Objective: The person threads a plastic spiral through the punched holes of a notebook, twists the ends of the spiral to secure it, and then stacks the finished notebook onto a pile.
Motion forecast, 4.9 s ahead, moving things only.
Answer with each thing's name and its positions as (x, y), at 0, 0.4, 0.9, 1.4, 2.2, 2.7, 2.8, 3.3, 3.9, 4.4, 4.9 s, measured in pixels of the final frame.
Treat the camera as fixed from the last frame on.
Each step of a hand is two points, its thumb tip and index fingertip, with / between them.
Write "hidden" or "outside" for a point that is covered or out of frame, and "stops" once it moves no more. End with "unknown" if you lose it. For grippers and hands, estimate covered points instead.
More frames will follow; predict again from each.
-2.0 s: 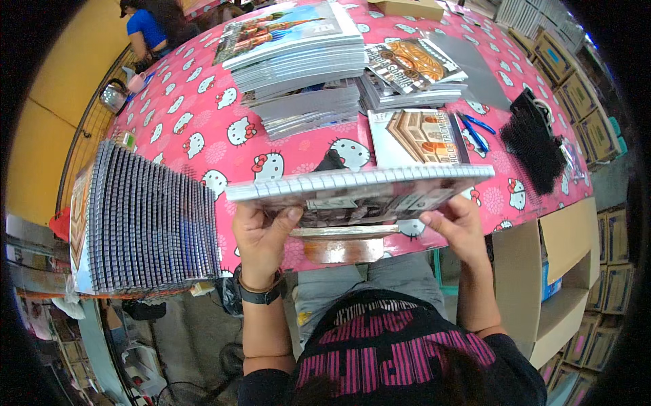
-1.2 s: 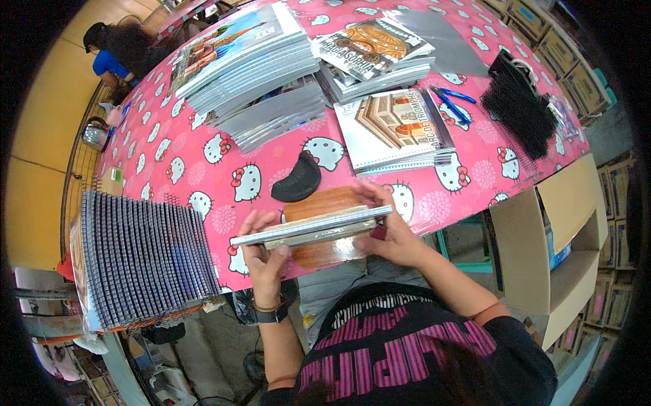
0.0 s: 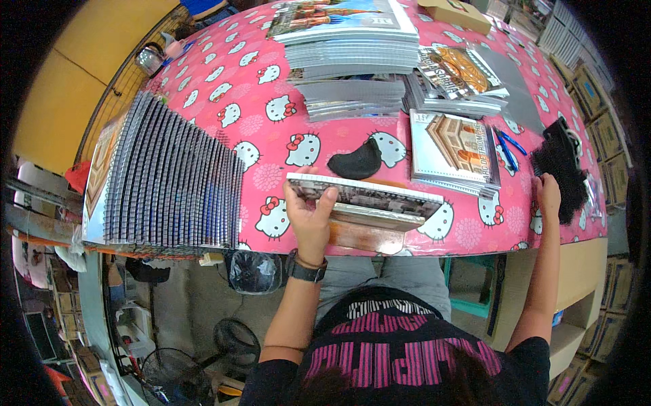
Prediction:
notebook with building cover: (366, 197) (368, 187) (358, 194) (353, 206) (351, 195) (345, 196) (345, 195) (344, 199) (345, 200) (357, 204) (357, 202)
black plastic spiral: hidden (558, 174) (467, 213) (432, 231) (455, 246) (435, 238) (436, 235) (439, 243) (449, 240) (456, 254) (447, 243)
black curved rubber pad: (357, 161) (357, 161) (357, 161) (357, 161) (362, 155) (349, 153) (349, 153) (448, 208) (431, 196) (454, 216) (428, 216)
left hand: (332, 187)/(305, 166) (332, 175)/(318, 161) (415, 226)/(420, 204) (403, 235)/(414, 227) (425, 245)/(427, 224) (423, 240)/(426, 220) (423, 240)/(424, 220) (416, 239)/(413, 222) (413, 234)/(408, 223) (398, 233)/(393, 212) (380, 218)/(367, 173)
right hand: (537, 178)/(543, 182) (556, 163)/(559, 149) (461, 222)/(453, 203) (439, 242)/(436, 229) (371, 163)/(378, 134) (349, 175)/(354, 145) (348, 175)/(353, 144) (468, 226)/(437, 203) (449, 212)/(420, 184) (491, 229)/(441, 213) (462, 225)/(421, 211)

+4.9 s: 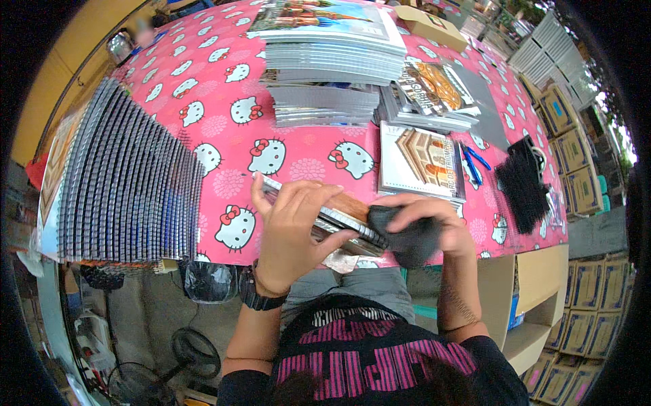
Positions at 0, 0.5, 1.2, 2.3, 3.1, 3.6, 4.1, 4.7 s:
notebook with building cover: (328, 216) (333, 217) (327, 213) (337, 218) (378, 225) (407, 175) hidden (50, 166)
black plastic spiral: (422, 259) (406, 248) (367, 231) (339, 208) (364, 242) (389, 276) hidden (89, 130)
black curved rubber pad: (409, 235) (368, 202) (361, 198) (357, 152) hidden hidden (338, 153) (338, 153)
wooden slotted stand: (344, 233) (346, 236) (333, 231) (329, 232) (337, 226) stops
left hand: (350, 233)/(341, 187) (348, 232)/(333, 172) (294, 194)/(262, 164) (286, 188)/(279, 166) (375, 193)/(365, 173) (348, 231)/(319, 173) (37, 193)/(22, 170) (84, 185)/(72, 159)
right hand: (438, 242)/(394, 227) (389, 213)/(366, 203) (395, 208)/(354, 199) (357, 170)/(358, 143) (385, 190)/(396, 178) (561, 161)/(533, 118) (395, 181)/(385, 112) (416, 195)/(403, 148)

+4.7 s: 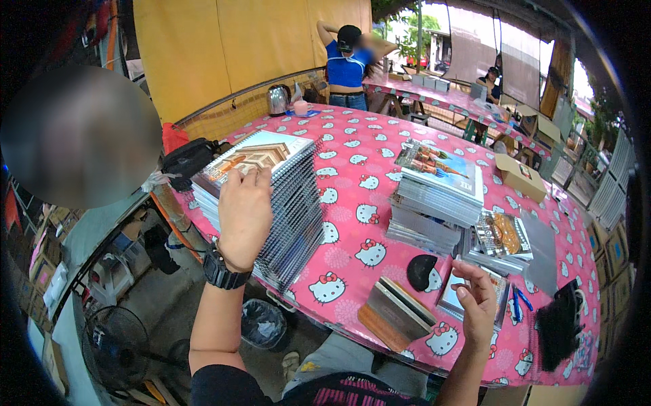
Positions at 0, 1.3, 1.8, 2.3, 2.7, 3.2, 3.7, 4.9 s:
notebook with building cover: (463, 292) (450, 284) (427, 295) (373, 294) (388, 297) (418, 294) (404, 293) (396, 291)
black plastic spiral: (290, 165) (269, 173) stops
black plastic spiral: hidden hidden hidden hidden (531, 335) (554, 321) (466, 322) (449, 335)
left hand: (267, 191)/(268, 170) (432, 291)/(434, 256) (395, 281)/(392, 257) (349, 281)/(348, 264) (356, 257)/(361, 252) (430, 320)/(428, 276) (442, 321)/(442, 308) (442, 332)/(445, 322)
right hand: (458, 292)/(460, 266) (476, 304)/(479, 294) (443, 333)/(444, 327) (463, 334)/(465, 328) (523, 333)/(530, 328) (554, 314)/(560, 305) (459, 324)/(459, 313) (418, 285)/(425, 269)

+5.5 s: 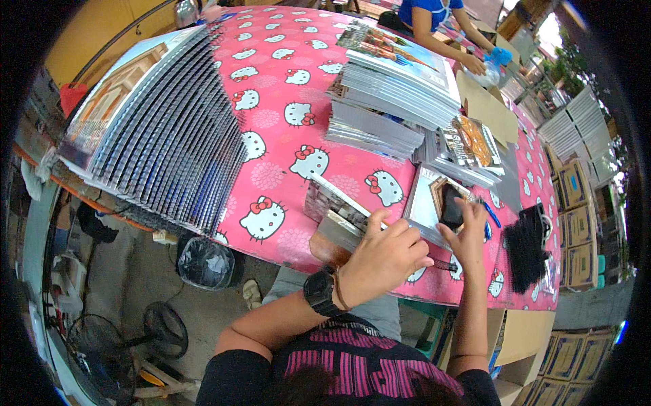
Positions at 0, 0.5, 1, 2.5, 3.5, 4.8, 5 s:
notebook with building cover: (351, 211) (350, 213) (358, 219) (367, 245) (359, 226) (368, 229) (366, 229)
black plastic spiral: (444, 266) (448, 257) (447, 276) (398, 264) (405, 257) (384, 223) (382, 223)
black curved rubber pad: (453, 207) (446, 205) (454, 226) (410, 277) (401, 221) (383, 189) (373, 183)
wooden slotted stand: (341, 236) (341, 236) (341, 236) (341, 240) (353, 254) (363, 253) (361, 253)
left hand: (423, 266)/(421, 252) (429, 258)/(423, 249) (411, 264)/(406, 246) (374, 260)/(373, 237) (351, 227)/(303, 166) (357, 222)/(315, 171) (356, 223)/(314, 170)
right hand: (442, 229)/(458, 197) (441, 228)/(450, 195) (456, 252)/(447, 219) (417, 278)/(407, 254) (424, 237)/(397, 218) (404, 202)/(376, 191) (393, 197)/(368, 187)

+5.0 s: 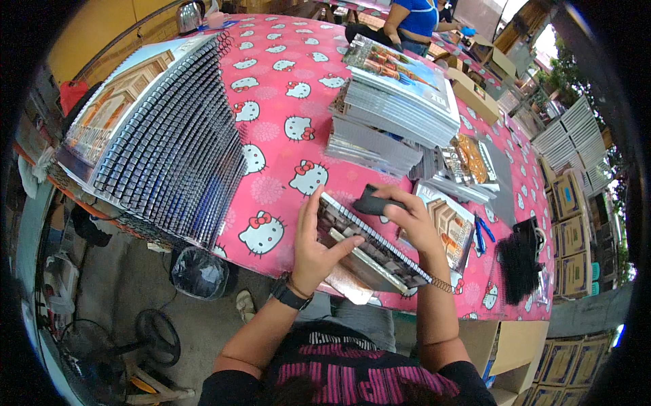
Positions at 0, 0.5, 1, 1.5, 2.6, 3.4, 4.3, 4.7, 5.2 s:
notebook with building cover: (368, 247) (374, 246) (407, 262) (406, 265) (456, 242) hidden (111, 105) (117, 91) (123, 89)
black plastic spiral: (384, 242) (381, 237) (412, 250) (405, 271) (428, 294) hidden (148, 112) (151, 100) (153, 102)
left hand: (358, 240)/(318, 186) (359, 237)/(323, 186) (402, 250)/(402, 228) (407, 252)/(407, 236) (378, 261)/(370, 220) unknown
right hand: (397, 217)/(371, 206) (367, 213)/(367, 194) (413, 258)/(425, 230) (411, 256)/(426, 243) (553, 250)/(538, 210) unknown

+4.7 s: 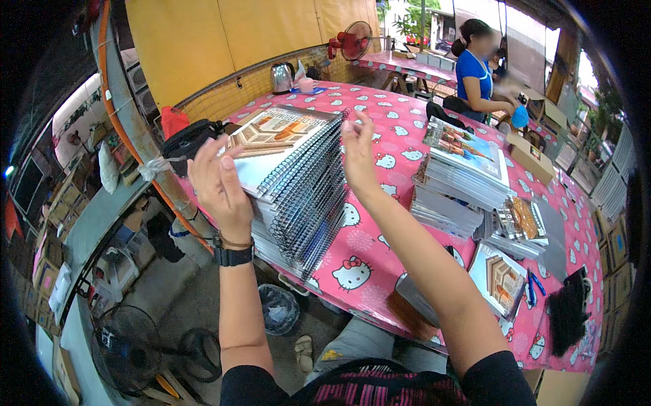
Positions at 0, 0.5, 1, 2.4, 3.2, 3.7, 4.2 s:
notebook with building cover: (498, 278) (498, 278) (501, 274) (451, 293) (425, 292) (424, 293) (453, 291)
black plastic spiral: hidden hidden hidden hidden hidden (553, 320) (510, 324)
left hand: (223, 157)/(232, 149) (257, 181)/(262, 161) (262, 297)/(270, 273) (426, 269)/(430, 251) (403, 248)/(404, 240) (403, 248)/(408, 246) (463, 323)/(469, 282)
right hand: (344, 122)/(353, 109) (330, 109)/(344, 100) (493, 265)/(495, 256) (465, 332)/(469, 323) (512, 299)/(507, 296) (550, 323)/(556, 317) (514, 315)/(510, 304)

